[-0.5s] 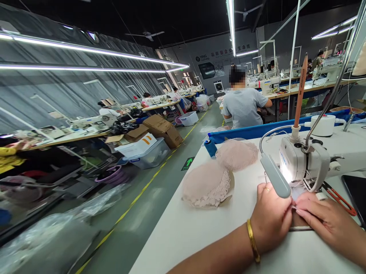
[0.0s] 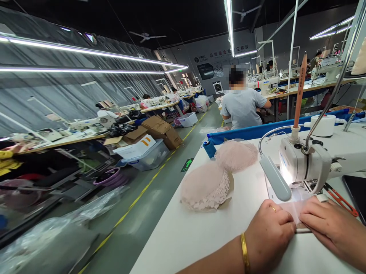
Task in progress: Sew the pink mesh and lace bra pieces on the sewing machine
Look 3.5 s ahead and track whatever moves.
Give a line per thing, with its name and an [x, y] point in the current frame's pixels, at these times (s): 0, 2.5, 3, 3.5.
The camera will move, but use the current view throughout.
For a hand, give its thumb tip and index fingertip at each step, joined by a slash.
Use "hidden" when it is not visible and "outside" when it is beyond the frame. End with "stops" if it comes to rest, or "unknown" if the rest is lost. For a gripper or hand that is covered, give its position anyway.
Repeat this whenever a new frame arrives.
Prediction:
sheer pink mesh piece: [294, 211] hidden hidden [280, 248]

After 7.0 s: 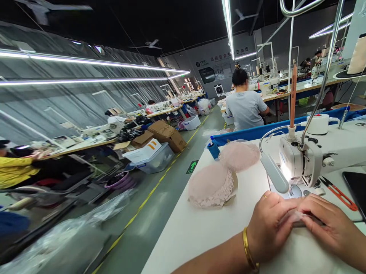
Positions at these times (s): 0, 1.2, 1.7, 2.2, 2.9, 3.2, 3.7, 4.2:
sheer pink mesh piece: [297, 217] [322, 271] [298, 217] [299, 214] [300, 207] [300, 207] [302, 203] [300, 210]
left hand: [294, 217]/[299, 207] outside/[317, 273] [294, 214]/[289, 213] [297, 216]/[294, 217] [301, 215]/[293, 209] [301, 216]/[294, 209] [291, 213]/[293, 202] [294, 215]/[296, 217]
right hand: [304, 215]/[299, 220] [327, 267]/outside [298, 203]/[302, 211] [308, 211]/[295, 210] [308, 203]/[293, 198] [306, 200]/[294, 197] [311, 202]/[308, 207] [309, 223]/[309, 227]

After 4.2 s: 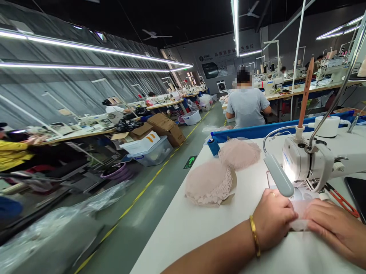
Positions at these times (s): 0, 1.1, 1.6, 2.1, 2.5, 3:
sheer pink mesh piece: [300, 213] [295, 211] [292, 209] [291, 198] [294, 208] [295, 209]
left hand: [293, 218]/[295, 221] [288, 210]/[289, 213] [285, 201]/[286, 202] [290, 220]/[278, 210] [294, 235]/[287, 225] [299, 238]/[294, 230]
right hand: [309, 227]/[308, 231] [306, 219]/[297, 211] [302, 212]/[293, 200] [309, 220]/[296, 206] [309, 220]/[294, 217] [313, 217]/[301, 216]

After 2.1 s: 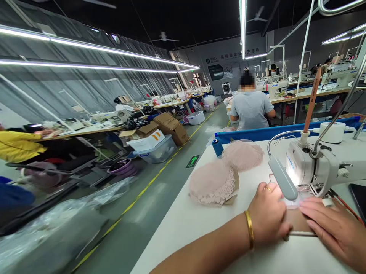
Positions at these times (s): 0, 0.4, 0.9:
sheer pink mesh piece: [294, 202] [296, 213] [297, 214]
left hand: [292, 224]/[280, 213] [296, 239]/[289, 229] [301, 243]/[296, 234]
right hand: [311, 225]/[299, 210] [312, 226]/[296, 221] [315, 223]/[303, 221]

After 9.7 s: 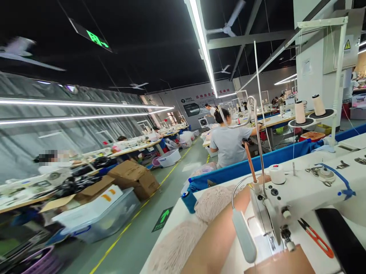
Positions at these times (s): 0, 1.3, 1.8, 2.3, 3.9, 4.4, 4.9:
sheer pink mesh piece: hidden hidden hidden hidden [223, 252] [234, 252] [229, 251]

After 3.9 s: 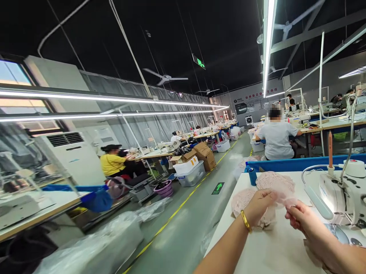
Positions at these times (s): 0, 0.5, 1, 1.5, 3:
sheer pink mesh piece: [284, 207] [287, 217] [284, 212] [285, 211] hidden
left hand: [277, 190]/[283, 203] [286, 203]/[282, 204] [282, 196]/[279, 197] [283, 193]/[277, 197] unknown

